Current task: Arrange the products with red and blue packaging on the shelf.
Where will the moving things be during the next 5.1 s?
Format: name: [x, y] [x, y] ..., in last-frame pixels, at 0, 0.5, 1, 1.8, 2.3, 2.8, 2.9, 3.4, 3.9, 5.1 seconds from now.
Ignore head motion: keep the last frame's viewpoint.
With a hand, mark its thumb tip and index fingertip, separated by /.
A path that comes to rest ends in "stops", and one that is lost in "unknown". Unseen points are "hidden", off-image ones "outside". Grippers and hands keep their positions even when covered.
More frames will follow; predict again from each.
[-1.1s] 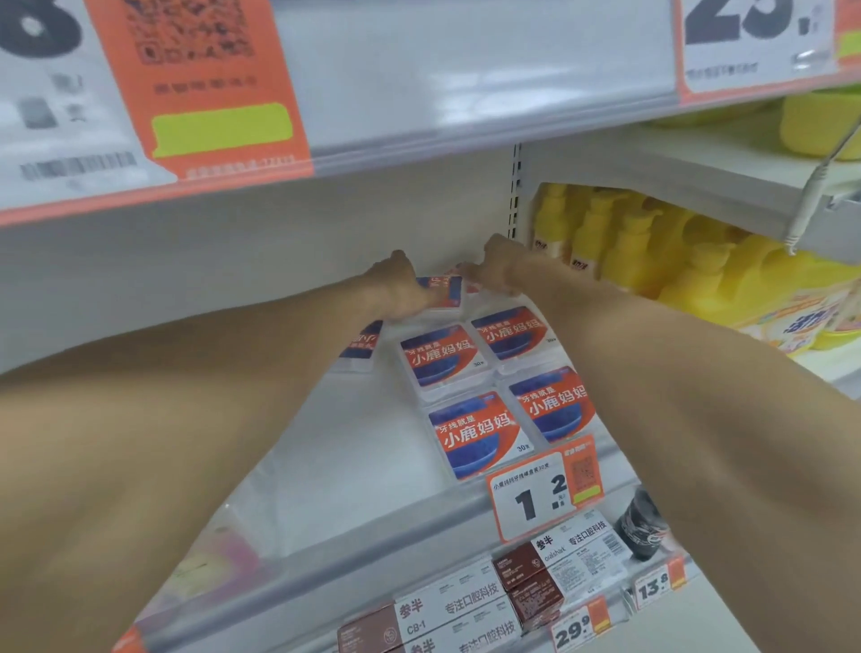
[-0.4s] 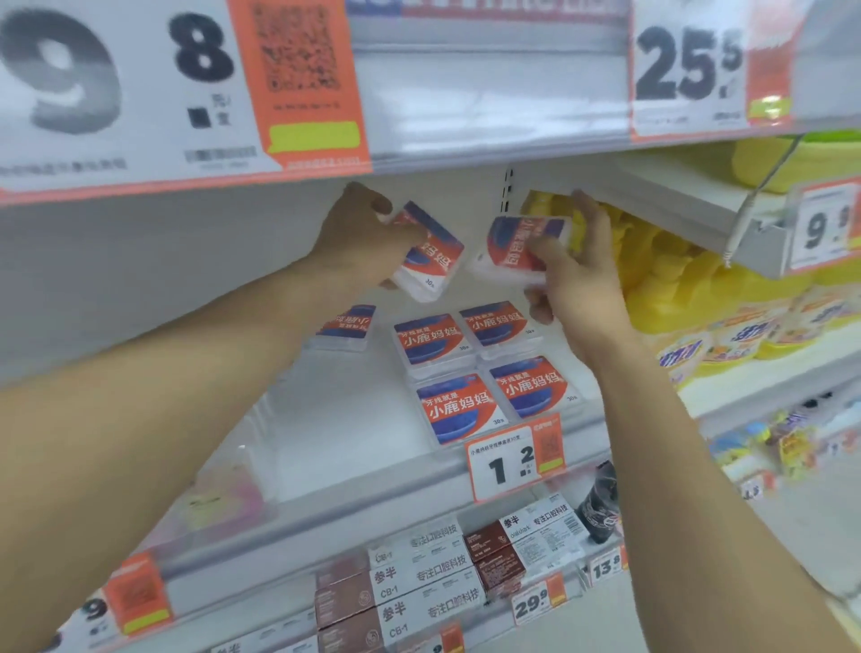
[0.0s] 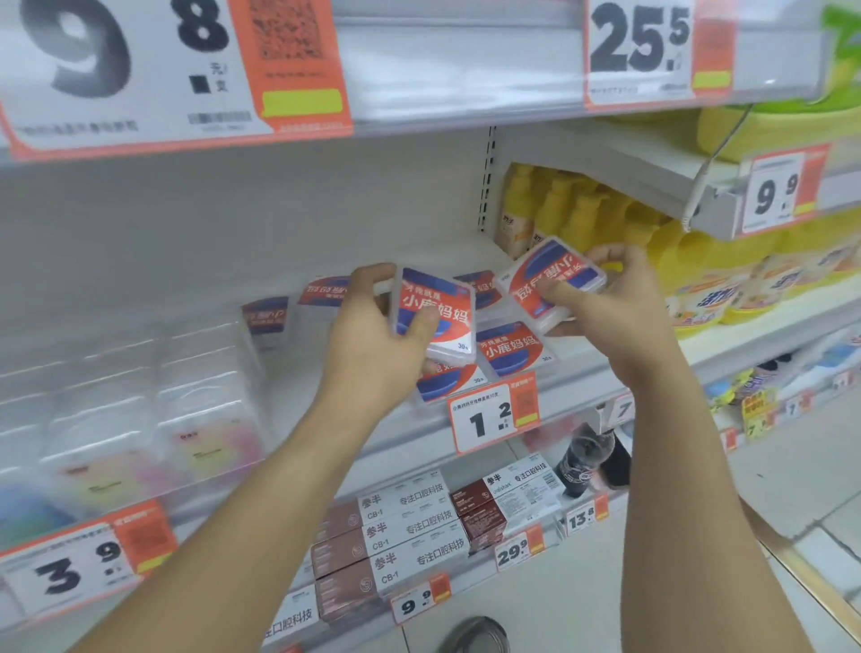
red and blue floss pick box: [435, 312] [426, 353] [426, 364] [442, 357] [443, 357] [448, 355] [448, 355] [448, 355] [448, 355] hidden
red and blue floss pick box: [552, 281] [552, 304] [518, 326] [506, 331] [508, 331] [512, 324] [512, 324] [512, 324] [512, 324] hidden
red and blue floss pick box: [327, 295] [327, 295] [327, 295] [327, 295] [327, 295] [327, 295] [327, 295] [327, 295] [400, 251] [517, 317]
red and blue floss pick box: [265, 319] [265, 319] [265, 319] [265, 319] [265, 319] [265, 319] [265, 319] [265, 319] [260, 316] [439, 345]
left hand: [430, 305]/[401, 268] [457, 383]/[405, 327] [448, 386]/[387, 347] [470, 376]/[405, 338] [471, 368]/[405, 330] [456, 343]/[427, 303] [457, 343]/[429, 307] [267, 267]/[256, 260] [295, 309]/[282, 279] [452, 347]/[396, 333]
right hand: [539, 289]/[584, 261] [560, 286]/[564, 267] [523, 334]/[556, 293] [515, 328]/[534, 308] [514, 312]/[531, 291] [497, 304]/[495, 290] [496, 303]/[495, 289] [324, 302]/[339, 269] [397, 237]/[432, 209] [513, 307]/[543, 293]

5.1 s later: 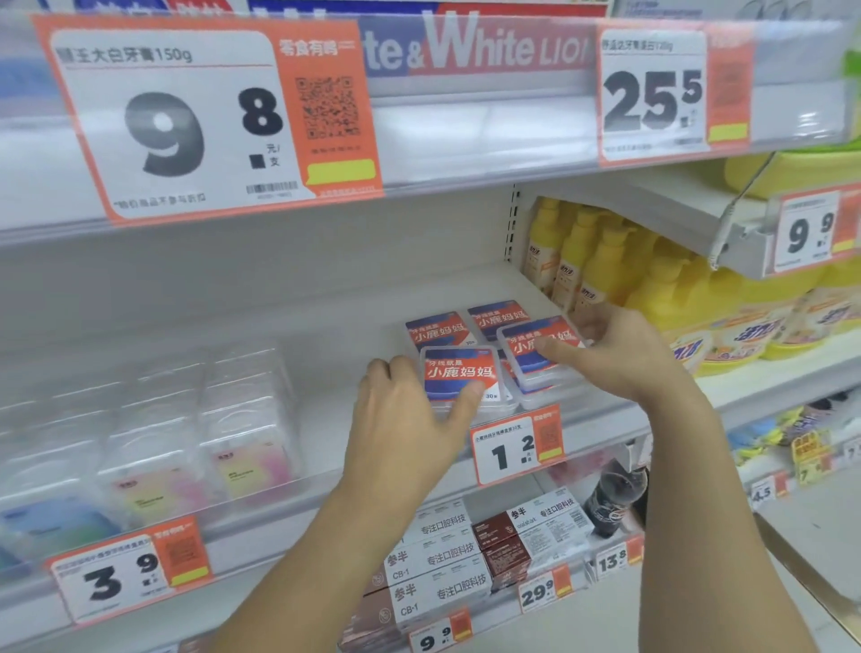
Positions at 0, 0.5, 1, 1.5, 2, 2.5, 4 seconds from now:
left hand: [474, 379]/[421, 362] [514, 396]/[437, 367] [518, 396]/[438, 351] [433, 333]/[390, 318] [449, 333]/[431, 330] [482, 388]/[434, 354] [479, 404]/[454, 348]
right hand: [536, 340]/[567, 326] [536, 348]/[547, 331] [541, 396]/[542, 324] [509, 309]/[521, 288] [506, 316]/[511, 314] [535, 355]/[550, 327] [544, 406]/[542, 340]

